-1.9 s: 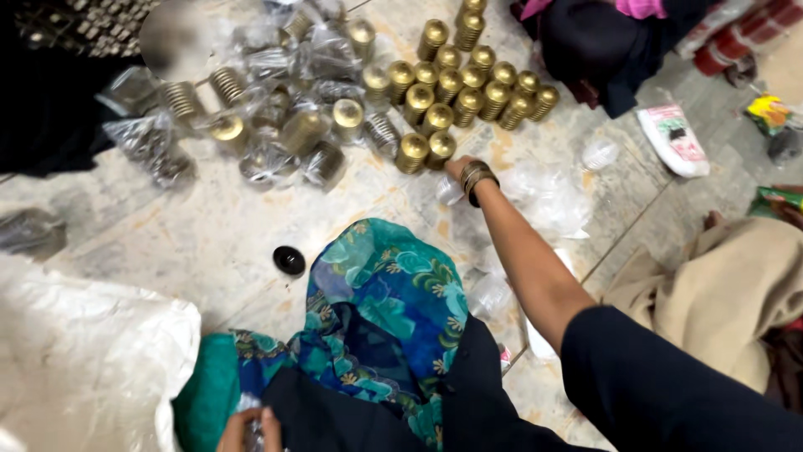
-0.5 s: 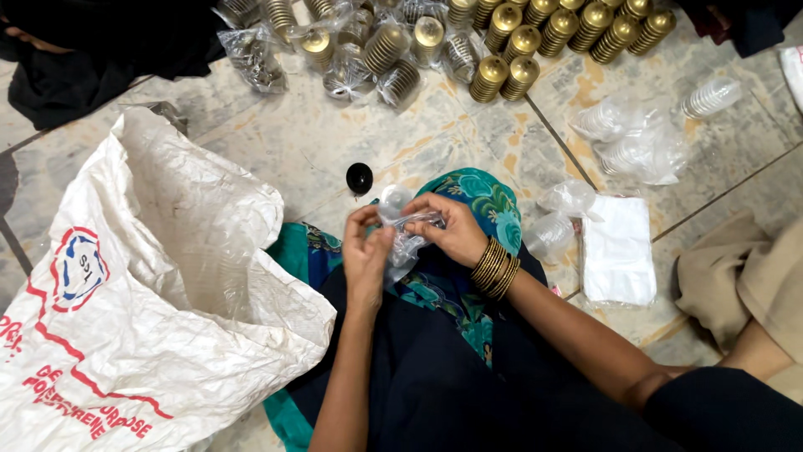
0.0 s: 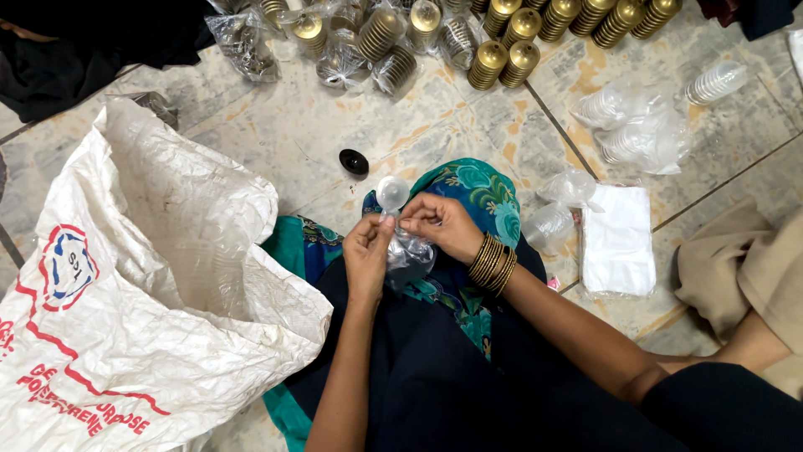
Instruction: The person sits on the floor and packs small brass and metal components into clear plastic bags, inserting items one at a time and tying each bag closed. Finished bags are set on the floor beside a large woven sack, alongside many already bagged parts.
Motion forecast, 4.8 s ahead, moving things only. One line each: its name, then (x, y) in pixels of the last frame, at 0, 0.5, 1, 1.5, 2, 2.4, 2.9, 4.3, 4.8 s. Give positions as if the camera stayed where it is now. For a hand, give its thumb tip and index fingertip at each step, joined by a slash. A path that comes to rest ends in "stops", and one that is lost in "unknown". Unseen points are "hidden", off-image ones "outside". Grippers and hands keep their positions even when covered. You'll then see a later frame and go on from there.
stack of clear plastic lids: (393, 192) (393, 192) (393, 192) (393, 192) (393, 192) (391, 187) (383, 175) hidden (553, 150)
clear plastic bag: (408, 254) (408, 253) (411, 281) (409, 246) (398, 196) (394, 192) (388, 173) hidden (553, 150)
left hand: (389, 222)/(391, 230) (388, 223)/(389, 228) (387, 223)/(391, 231) (386, 228)/(400, 236) (383, 184)/(375, 186) (369, 170)/(366, 178) (363, 177)/(365, 180) (371, 252)/(350, 230) unknown
right hand: (405, 224)/(401, 218) (410, 218)/(404, 223) (411, 223)/(407, 221) (434, 189)/(430, 201) (406, 185)/(380, 152) (390, 167)/(385, 160) (382, 135)/(375, 144) (531, 145)/(534, 118) (694, 56)/(758, 21)

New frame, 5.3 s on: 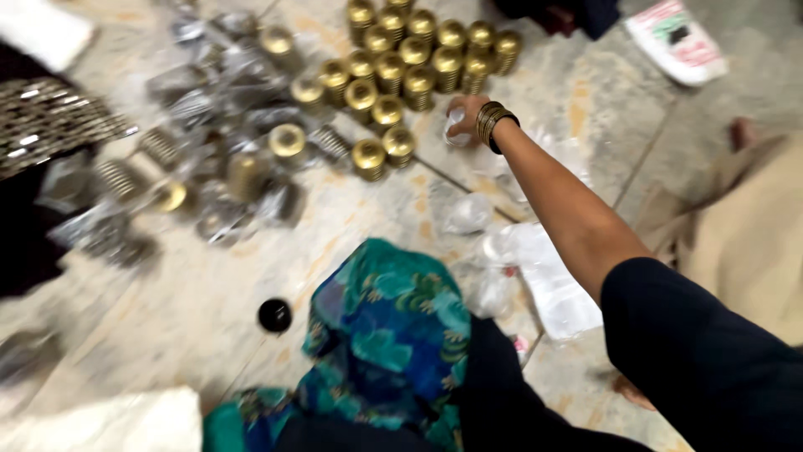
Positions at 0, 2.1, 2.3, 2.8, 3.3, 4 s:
stack of clear plastic lids: (455, 124) (313, 322) stops
right hand: (435, 140)/(438, 111) (574, 334)/(566, 311) (568, 326)/(565, 317) (569, 311)/(559, 290) (572, 313)/(569, 295) (580, 316)/(585, 313)

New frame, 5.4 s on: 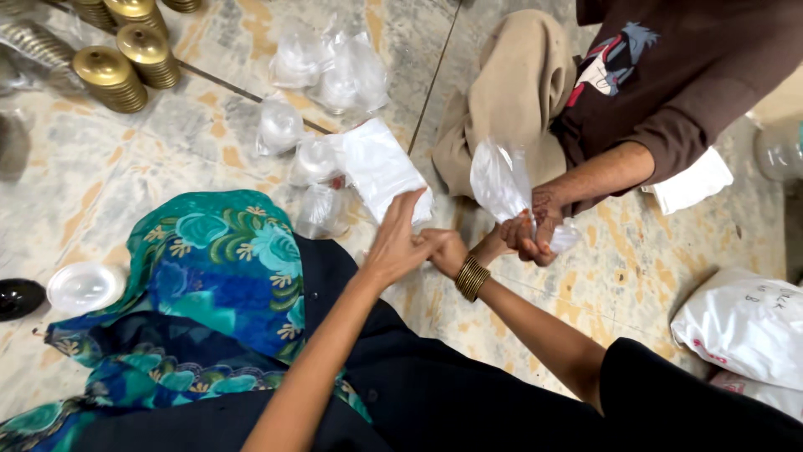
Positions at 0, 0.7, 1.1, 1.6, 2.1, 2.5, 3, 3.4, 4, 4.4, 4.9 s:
bunch of empty plastic bags: (508, 188) (372, 146) (107, 377) (103, 348) (139, 326) (132, 337) (147, 330) (130, 332) (113, 351) (95, 355) (89, 347)
clear plastic bag: hidden hidden hidden hidden hidden hidden hidden (172, 324) (175, 314) (148, 322) (156, 324)
left hand: (440, 236)/(422, 191) (366, 184)/(360, 153) (26, 383)/(58, 351) (77, 348)/(77, 327) (95, 338)/(103, 317) (98, 352)/(53, 331) (149, 318)/(153, 300) (107, 325)/(149, 310) (42, 356)/(123, 348) (88, 335)/(113, 332) (115, 325)/(120, 317)
right hand: (408, 234)/(407, 233) (374, 248)/(365, 239) (158, 350)/(109, 309) (134, 354)/(124, 328) (144, 304)/(157, 306) (170, 352)/(162, 346) (150, 303)/(139, 271) (123, 300)/(130, 294) (138, 286)/(142, 289) (136, 302)/(141, 306) (136, 309)/(149, 312)

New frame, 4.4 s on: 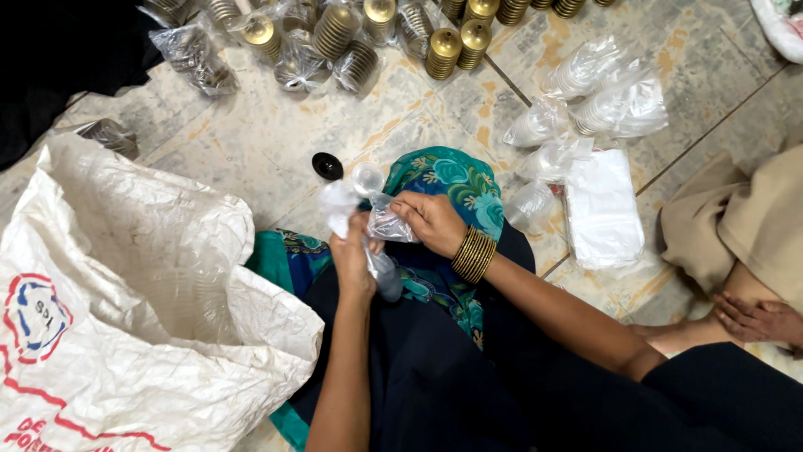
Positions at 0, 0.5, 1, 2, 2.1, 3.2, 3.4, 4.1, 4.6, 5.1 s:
bunch of empty plastic bags: (351, 226) (353, 219) (350, 218) (355, 216) (360, 214) (363, 218) (376, 226) (348, 182) (340, 188) (327, 187)
clear plastic bag: (390, 222) (396, 225) (398, 231) (399, 231) (404, 232) (402, 239) (409, 248) (372, 189) (370, 191) (359, 184)
left hand: (359, 211)/(368, 217) (376, 212)/(376, 210) (376, 214)/(373, 209) (380, 216)/(382, 215) (385, 218)/(385, 215) (377, 214)/(385, 221) (386, 223)/(394, 225) (355, 174)/(342, 167) (349, 170)/(353, 180) (341, 179)/(335, 182)
right hand: (396, 204)/(393, 209) (396, 208)/(397, 216) (398, 211)/(396, 213) (402, 204)/(400, 207) (402, 205)/(401, 208) (404, 212)/(403, 210) (417, 179)/(410, 184) (375, 165)/(347, 152) (361, 168)/(358, 159) (351, 160)/(346, 154)

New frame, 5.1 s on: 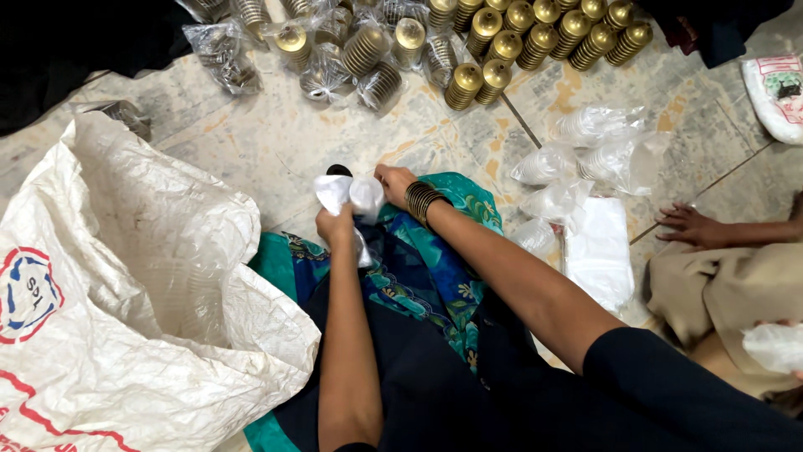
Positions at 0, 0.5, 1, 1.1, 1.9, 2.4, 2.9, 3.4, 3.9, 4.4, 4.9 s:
stack of clear plastic lids: (366, 196) (364, 201) (382, 212) (389, 214) (398, 233) (397, 260) (374, 283) hidden hidden hidden hidden
bunch of empty plastic bags: (335, 198) (340, 197) (338, 185) (349, 186) (351, 226) (361, 239) (343, 241) (365, 273) (349, 268) (351, 272) (372, 272)
clear plastic bag: (368, 200) (365, 205) (381, 210) (387, 212) (394, 226) (389, 259) (369, 282) hidden hidden hidden hidden
left hand: (349, 192)/(343, 194) (347, 191)/(337, 186) (358, 181)/(355, 180) (371, 188)/(369, 184) (381, 240)/(373, 227) (380, 256)/(383, 237) (350, 259)/(351, 237) (382, 302)/(370, 262) (367, 297)/(344, 250) (369, 306)/(344, 248) (380, 313)/(362, 248)
right hand: (364, 176)/(361, 169) (360, 186)/(354, 177) (383, 173)/(378, 176) (404, 183)/(402, 190) (424, 240)/(411, 205) (396, 269)/(389, 236) (387, 289)/(379, 267) (384, 287)/(372, 270) (375, 291)/(370, 274) (374, 302)/(373, 285) (381, 304)/(376, 291)

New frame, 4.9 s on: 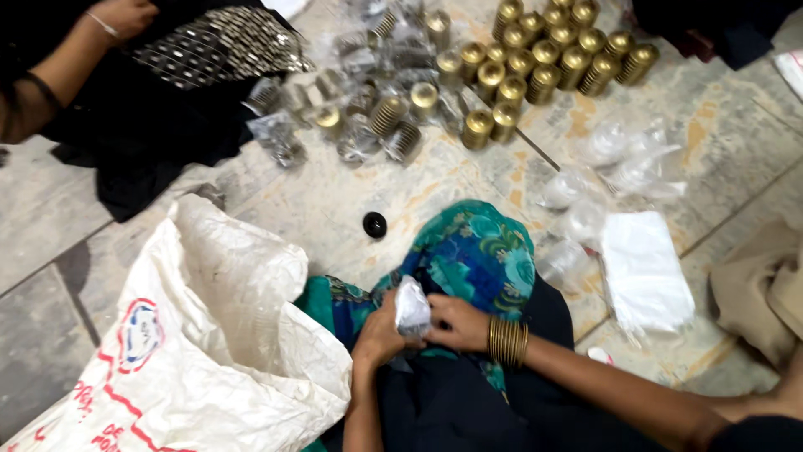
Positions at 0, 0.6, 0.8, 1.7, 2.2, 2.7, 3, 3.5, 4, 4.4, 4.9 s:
stack of clear plastic lids: hidden (422, 334) (424, 326) (409, 274) (436, 292) (447, 315) (453, 293) (468, 282) (468, 286) (467, 287) (480, 332)
bunch of empty plastic bags: (412, 308) (407, 323) (425, 265) hidden hidden hidden hidden hidden hidden hidden hidden
clear plastic bag: hidden (422, 334) (424, 326) (409, 274) (437, 289) (447, 309) (452, 293) (466, 281) (467, 284) (466, 287) (476, 325)
left hand: (423, 347)/(401, 286) (428, 356)/(392, 281) (431, 355)/(407, 283) (430, 290)/(389, 244) (445, 314)/(409, 259) (443, 317)/(425, 314) (435, 317)/(427, 310) (440, 299)/(441, 284) (443, 294)/(446, 269) (442, 296)/(436, 289) (429, 303)/(434, 289)
right hand: (421, 337)/(417, 325) (421, 319)/(409, 317) (463, 249)/(452, 241) (533, 280)/(529, 270) (435, 297)/(429, 290) (474, 302)/(473, 295) (476, 315)/(470, 308) (472, 297)/(463, 267) (485, 286)/(477, 261) (486, 285)/(488, 272) (496, 289)/(488, 287)

